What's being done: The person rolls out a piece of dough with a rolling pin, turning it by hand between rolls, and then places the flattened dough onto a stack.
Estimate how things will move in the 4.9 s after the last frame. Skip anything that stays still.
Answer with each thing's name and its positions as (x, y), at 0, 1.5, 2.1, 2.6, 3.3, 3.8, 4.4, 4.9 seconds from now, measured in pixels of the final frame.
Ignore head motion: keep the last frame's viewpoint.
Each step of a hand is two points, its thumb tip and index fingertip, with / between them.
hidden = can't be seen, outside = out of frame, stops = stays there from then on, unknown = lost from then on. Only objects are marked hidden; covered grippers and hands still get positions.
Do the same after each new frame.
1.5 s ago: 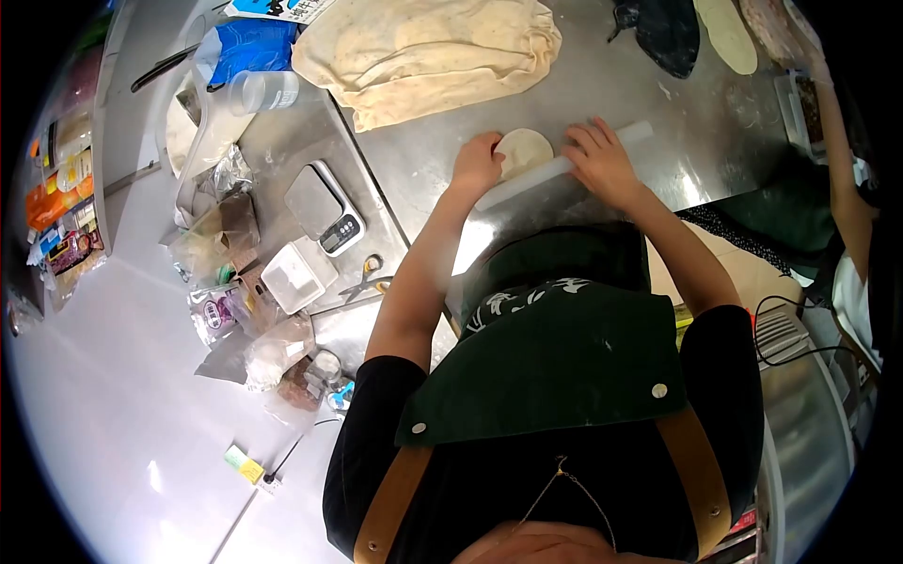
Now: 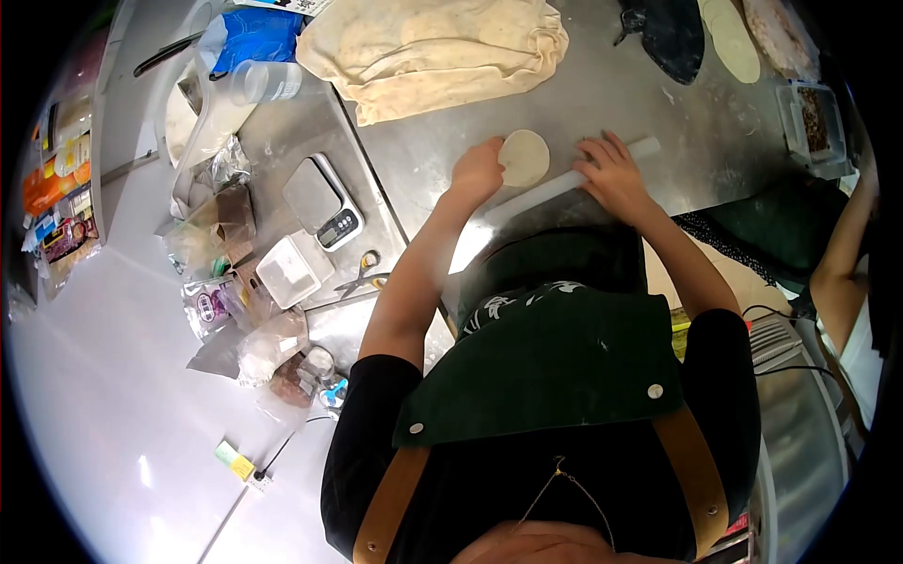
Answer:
round dough piece: (522, 158) (526, 166) (524, 166) (530, 174) (530, 164) (536, 164) (529, 163) (528, 161)
white rolling pin: (573, 180) (570, 183) (555, 158) (562, 180) (564, 177) (563, 171) (572, 188) (562, 176)
left hand: (502, 168)/(500, 154) (507, 171)/(505, 153) (517, 147)/(519, 136) (518, 164)/(518, 155) (513, 154)/(516, 143) (524, 148)/(525, 139) (506, 163)/(506, 146) (510, 147)/(512, 135)
right hand: (585, 187)/(582, 169) (582, 190)/(583, 172) (550, 136)/(555, 105) (560, 180)/(560, 148) (561, 147)/(571, 124) (559, 142)/(567, 109) (586, 196)/(583, 175) (567, 157)/(571, 128)

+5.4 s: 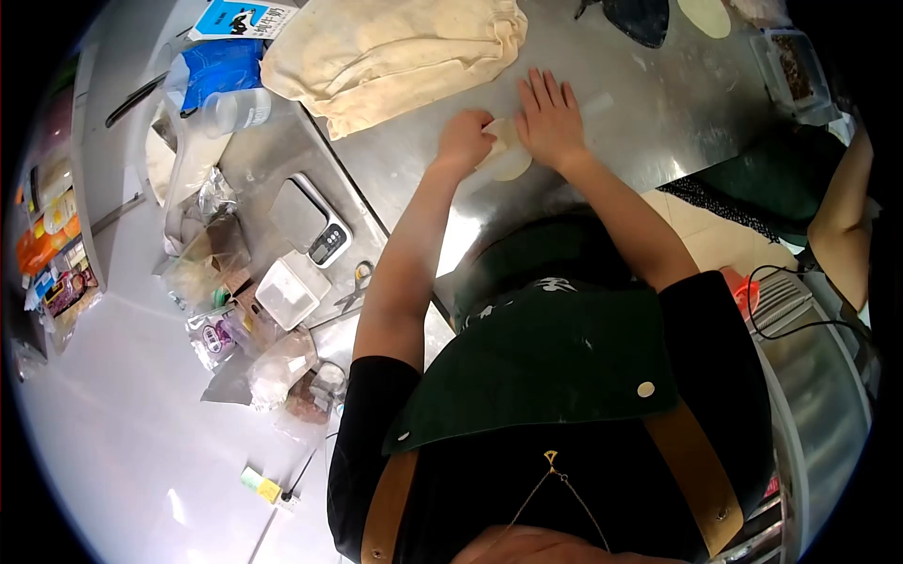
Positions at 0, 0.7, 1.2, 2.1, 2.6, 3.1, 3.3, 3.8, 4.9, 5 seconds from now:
white rolling pin: (531, 134) (552, 159) (542, 144) (550, 169) (562, 192) (560, 157) (561, 160) (531, 137) (548, 167) (555, 175)
left hand: (489, 136)/(490, 123) (487, 158)/(486, 137) (495, 136)/(494, 124) (488, 155)/(483, 140) (489, 154)/(484, 143) (503, 144)/(473, 105) (523, 160)/(487, 108) (472, 131)/(463, 118) (495, 131)/(490, 123) (501, 139)/(498, 128)
right hand: (523, 114)/(524, 83) (555, 171)/(556, 147) (531, 108)/(535, 77) (565, 175)/(562, 156) (564, 195)/(567, 173) (564, 166)/(559, 148) (568, 167)/(562, 151) (528, 146)/(526, 123) (551, 165)/(548, 138) (569, 178)/(562, 156)

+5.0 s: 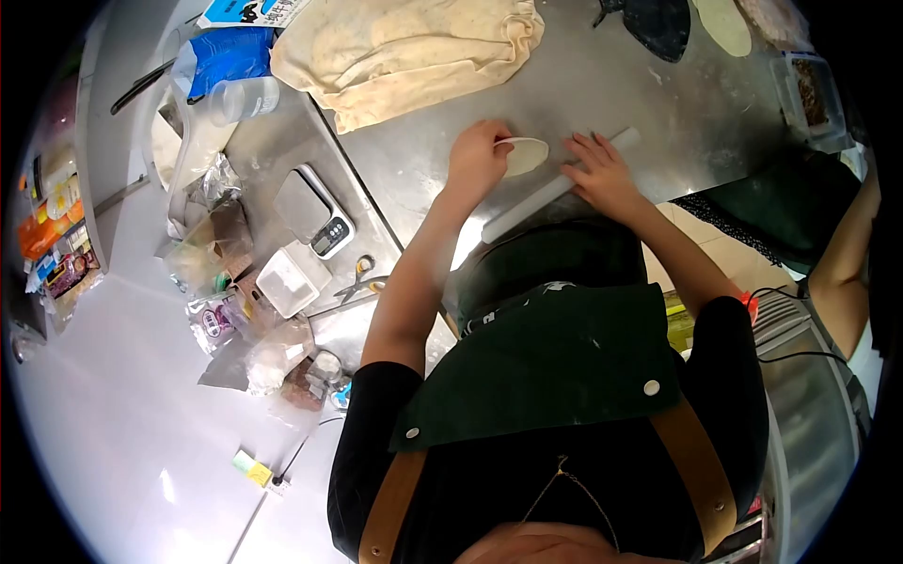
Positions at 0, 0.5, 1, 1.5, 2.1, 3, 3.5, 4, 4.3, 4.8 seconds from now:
white rolling pin: (562, 183) (540, 159) (540, 166) (553, 182) (540, 158) (548, 173) (540, 160) (535, 149) (534, 141) (560, 184)
left hand: (510, 145)/(507, 134) (489, 147)/(489, 135) (495, 134)/(498, 124) (502, 155)/(503, 147) (485, 147)/(486, 135) (499, 147)/(494, 136) (487, 158)/(487, 141) (496, 134)/(499, 125) (501, 139)/(499, 133) (499, 158)/(495, 145)
right hand: (576, 187)/(570, 165) (533, 139)/(535, 117) (536, 132)/(539, 99) (562, 187)/(558, 162) (530, 129)/(535, 102) (554, 171)/(550, 140) (548, 161)/(545, 143) (525, 117)/(526, 83) (518, 118)/(524, 81) (577, 187)/(572, 169)

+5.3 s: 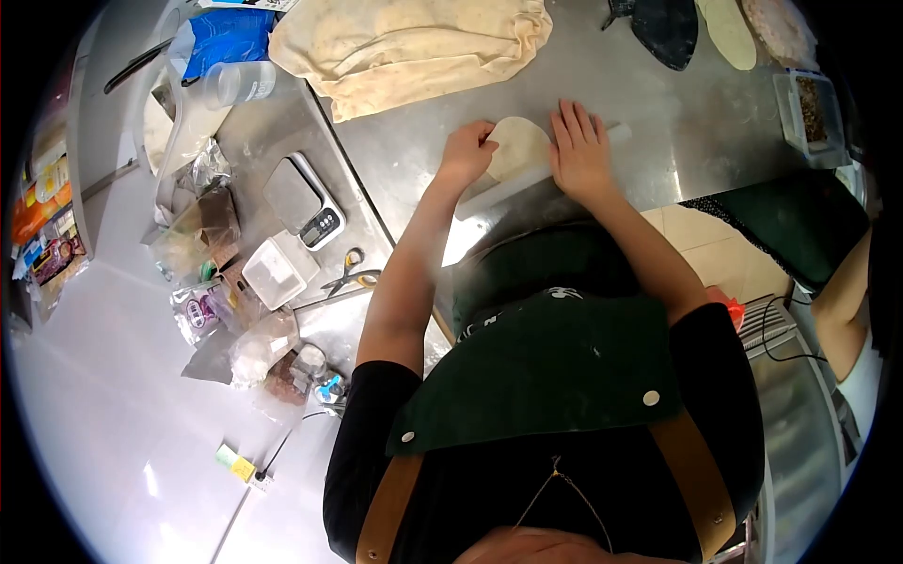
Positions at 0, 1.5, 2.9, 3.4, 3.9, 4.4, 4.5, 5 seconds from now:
white rolling pin: (546, 169) (539, 170) (536, 167) (529, 153) (533, 174) (551, 177) (542, 169) (533, 155)
right hand: (550, 140)/(554, 112) (541, 133)/(552, 109) (559, 166)/(560, 145) (538, 114)/(543, 83) (545, 147)/(551, 114) (574, 181)/(571, 159) (558, 167)/(561, 143) (533, 114)/(543, 81)

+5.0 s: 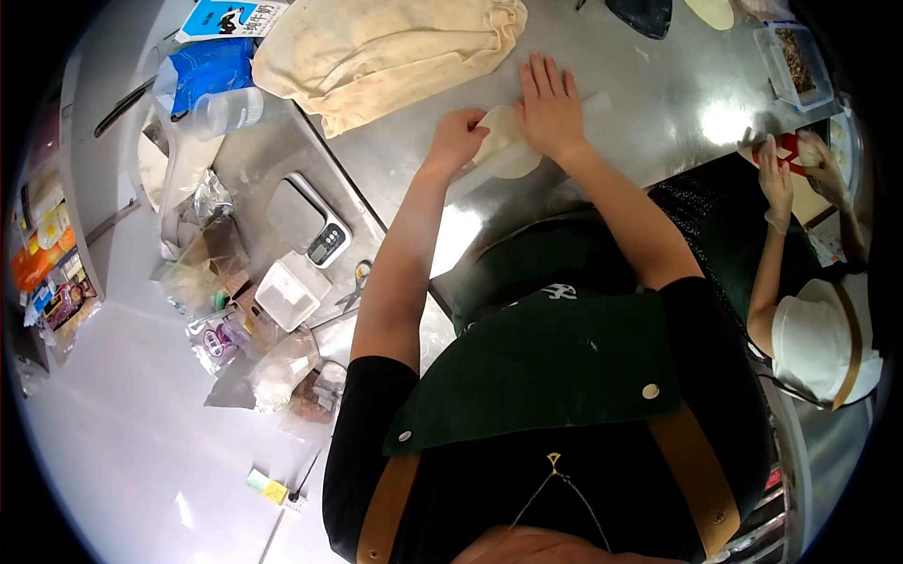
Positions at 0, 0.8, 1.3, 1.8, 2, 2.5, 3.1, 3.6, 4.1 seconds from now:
round dough piece: (506, 142) (518, 160) (506, 151) (501, 150) (506, 152) (516, 162) (506, 154) (509, 156) (522, 167)
white rolling pin: (528, 144) (559, 185) (539, 166) (530, 162) (526, 141) (561, 186) (533, 174) (521, 142) (565, 191)
left hand: (486, 132)/(488, 124) (490, 151)/(491, 139) (481, 150)/(482, 139) (486, 142)/(485, 133) (489, 137)/(485, 127) (485, 159)/(492, 147) (480, 146)/(480, 134) (487, 146)/(486, 135) (495, 159)/(496, 146)
right hand: (521, 103)/(527, 69) (578, 184)/(576, 167) (536, 128)/(544, 104) (528, 121)/(535, 85) (510, 109)/(519, 74) (581, 185)/(575, 168) (548, 149)/(546, 120) (512, 113)/(511, 77) (584, 187)/(580, 173)

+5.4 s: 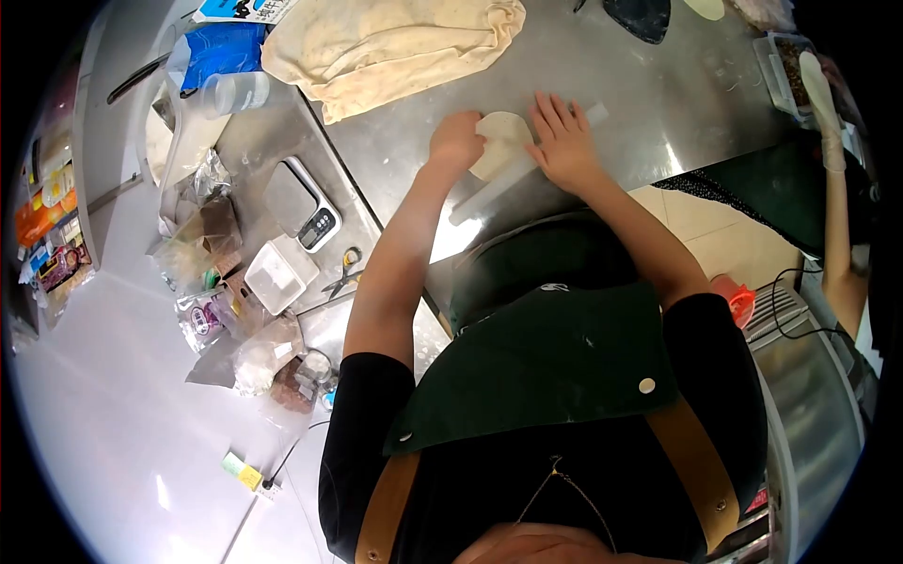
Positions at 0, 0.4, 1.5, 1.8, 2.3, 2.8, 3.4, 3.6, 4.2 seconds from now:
white rolling pin: (528, 162) (558, 175) (515, 135) (551, 185) (531, 153) (516, 144) (549, 178) (563, 176) (529, 154)
right hand: (530, 143)/(534, 110) (577, 173)/(576, 157) (517, 109)/(517, 73) (569, 185)/(563, 167) (540, 146)/(538, 122) (522, 107)/(526, 75) (566, 179)/(559, 156) (583, 179)/(579, 161) (532, 124)/(538, 93)

